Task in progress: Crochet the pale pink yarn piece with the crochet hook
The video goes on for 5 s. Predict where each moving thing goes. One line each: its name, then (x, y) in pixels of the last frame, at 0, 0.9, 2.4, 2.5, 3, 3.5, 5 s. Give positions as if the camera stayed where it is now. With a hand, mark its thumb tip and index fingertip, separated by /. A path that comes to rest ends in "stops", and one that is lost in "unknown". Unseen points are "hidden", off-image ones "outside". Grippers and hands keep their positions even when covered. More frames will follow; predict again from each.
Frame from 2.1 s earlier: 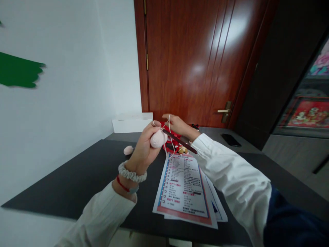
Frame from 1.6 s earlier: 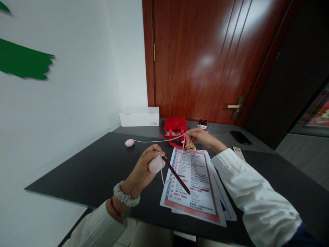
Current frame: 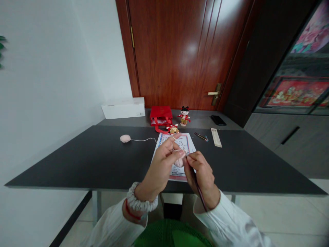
pale pink crocheted piece: (179, 159) hidden (176, 148) (176, 148) (179, 152) (176, 147) (177, 150)
crochet hook with dark red handle: (197, 183) (213, 153) (215, 160) (211, 163) (200, 165) (208, 169) (209, 154)
right hand: (185, 164)/(183, 165) (195, 152)/(198, 151) (192, 150)/(196, 155) (191, 151)/(194, 156) (186, 156)/(184, 156) (189, 158)/(189, 159) (192, 150)/(195, 151)

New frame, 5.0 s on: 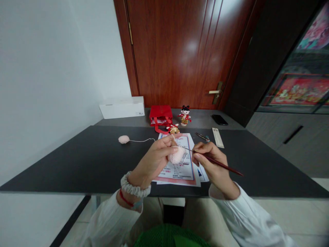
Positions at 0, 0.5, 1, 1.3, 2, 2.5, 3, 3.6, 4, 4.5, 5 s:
pale pink crocheted piece: (177, 155) (174, 163) (177, 159) (177, 154) (178, 157) (177, 155) (178, 158) (180, 161) (177, 161) (177, 162) (177, 157)
crochet hook with dark red handle: (213, 161) (221, 159) (210, 149) (219, 157) (201, 175) (201, 183) (217, 154) (208, 175) (221, 163) (216, 151) (221, 165)
left hand: (181, 150)/(184, 136) (180, 160)/(188, 147) (183, 155)/(187, 143) (182, 151)/(184, 140) (185, 153)/(184, 138) (182, 150)/(181, 137) (183, 156)/(183, 157) (185, 154)/(187, 139) (183, 156)/(187, 143) (184, 160)/(191, 149) (181, 154)/(183, 139)
right hand: (194, 156)/(197, 157) (199, 160)/(205, 161) (198, 149)/(205, 153) (197, 152)/(202, 156) (186, 162)/(184, 164) (187, 166)/(181, 169) (199, 152)/(207, 157) (189, 163)/(191, 165) (199, 162)/(202, 162) (203, 154)/(209, 156) (197, 157)/(201, 162)

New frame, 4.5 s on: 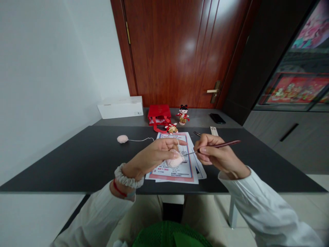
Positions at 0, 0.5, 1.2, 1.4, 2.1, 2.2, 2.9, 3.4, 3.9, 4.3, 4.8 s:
pale pink crocheted piece: (175, 159) (175, 155) (178, 159) (177, 157) (175, 159) (177, 159) (175, 159) (173, 167) (172, 169) (177, 160) (176, 156)
crochet hook with dark red handle: (212, 148) (216, 161) (200, 175) (196, 177) (219, 158) (210, 152) (213, 161) (220, 157) (224, 159) (213, 150) (221, 168)
left hand: (181, 157)/(188, 146) (179, 151)/(181, 137) (184, 151)/(182, 138) (184, 150)/(182, 137) (180, 156)/(181, 157) (182, 156)/(182, 156) (180, 153)/(183, 139) (179, 164)/(191, 154) (179, 164)/(191, 155) (184, 159)/(191, 146) (180, 153)/(183, 139)
right hand: (199, 151)/(205, 152) (193, 154)/(198, 158) (184, 161)/(180, 165) (184, 161)/(178, 163) (197, 154)/(203, 159) (195, 152)/(201, 156) (193, 158)/(197, 159) (201, 163)/(205, 160) (201, 166)/(206, 165) (200, 152)/(206, 153) (195, 158)/(200, 163)

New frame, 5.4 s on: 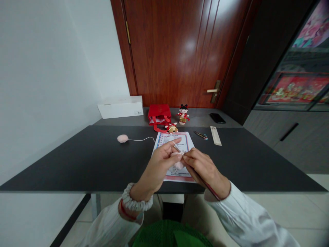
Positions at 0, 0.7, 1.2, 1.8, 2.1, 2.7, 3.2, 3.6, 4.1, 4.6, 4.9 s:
crochet hook with dark red handle: (200, 177) (223, 167) (214, 156) (213, 170) (221, 165) (216, 153) (220, 170) (201, 182) (209, 190) (210, 156) (196, 185)
left hand: (185, 154)/(182, 139) (181, 157)/(184, 149) (183, 160)/(184, 159) (183, 155)/(184, 140) (182, 159)/(187, 145) (184, 161)/(189, 148) (180, 156)/(184, 144) (185, 158)/(184, 143) (182, 156)/(181, 141) (184, 160)/(186, 158) (187, 157)/(184, 141)
right hand: (185, 164)/(181, 167) (196, 161)/(201, 166) (196, 156)/(203, 160) (192, 162)/(195, 164) (199, 165)/(203, 164) (202, 156)/(208, 158) (194, 161)/(198, 166) (185, 167)/(181, 171) (189, 172)/(186, 177) (195, 155)/(201, 159) (184, 168)/(181, 169)

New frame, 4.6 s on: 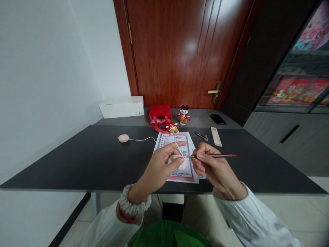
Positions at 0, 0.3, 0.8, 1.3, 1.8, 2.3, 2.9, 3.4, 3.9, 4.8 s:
pale pink crocheted piece: (180, 162) (179, 161) (178, 163) (176, 170) (179, 161) (177, 160) (179, 160) (179, 161) (177, 158) (180, 160)
crochet hook with dark red handle: (210, 156) (196, 184) (220, 164) (224, 158) (213, 155) (218, 157) (223, 163) (218, 158) (221, 174) (199, 183)
left hand: (185, 159)/(187, 157) (188, 157)/(185, 141) (184, 160)/(188, 145) (182, 166)/(193, 157) (186, 160)/(189, 148) (182, 158)/(185, 152) (181, 157)/(185, 149) (181, 157)/(185, 152) (179, 156)/(182, 143) (187, 154)/(184, 139)
right hand: (196, 154)/(202, 159) (185, 167)/(182, 168) (200, 162)/(204, 162) (206, 163)/(211, 162) (198, 153)/(205, 157) (198, 154)/(205, 159) (197, 155)/(203, 162) (197, 153)/(204, 159) (195, 161)/(199, 169) (187, 165)/(180, 167)

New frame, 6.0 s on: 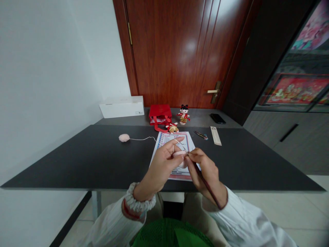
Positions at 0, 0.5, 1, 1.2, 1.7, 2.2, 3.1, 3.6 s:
pale pink crocheted piece: (181, 159) (181, 160) (181, 161) (180, 160) (176, 165) (171, 174) (181, 161) hidden
crochet hook with dark red handle: (203, 179) (212, 161) (209, 154) (207, 155) (212, 156) (218, 161) (198, 182) (220, 160)
left hand: (188, 155)/(185, 139) (191, 156)/(185, 136) (191, 157)/(186, 137) (188, 154)/(186, 135) (180, 162)/(190, 142) (176, 169)/(193, 154) (189, 157)/(181, 133) unknown
right hand: (186, 163)/(185, 164) (190, 154)/(195, 159) (192, 149)/(197, 154) (193, 150)/(197, 154) (198, 155)/(202, 157) (202, 165)/(205, 164) (185, 165)/(183, 166) (201, 161)/(204, 160)

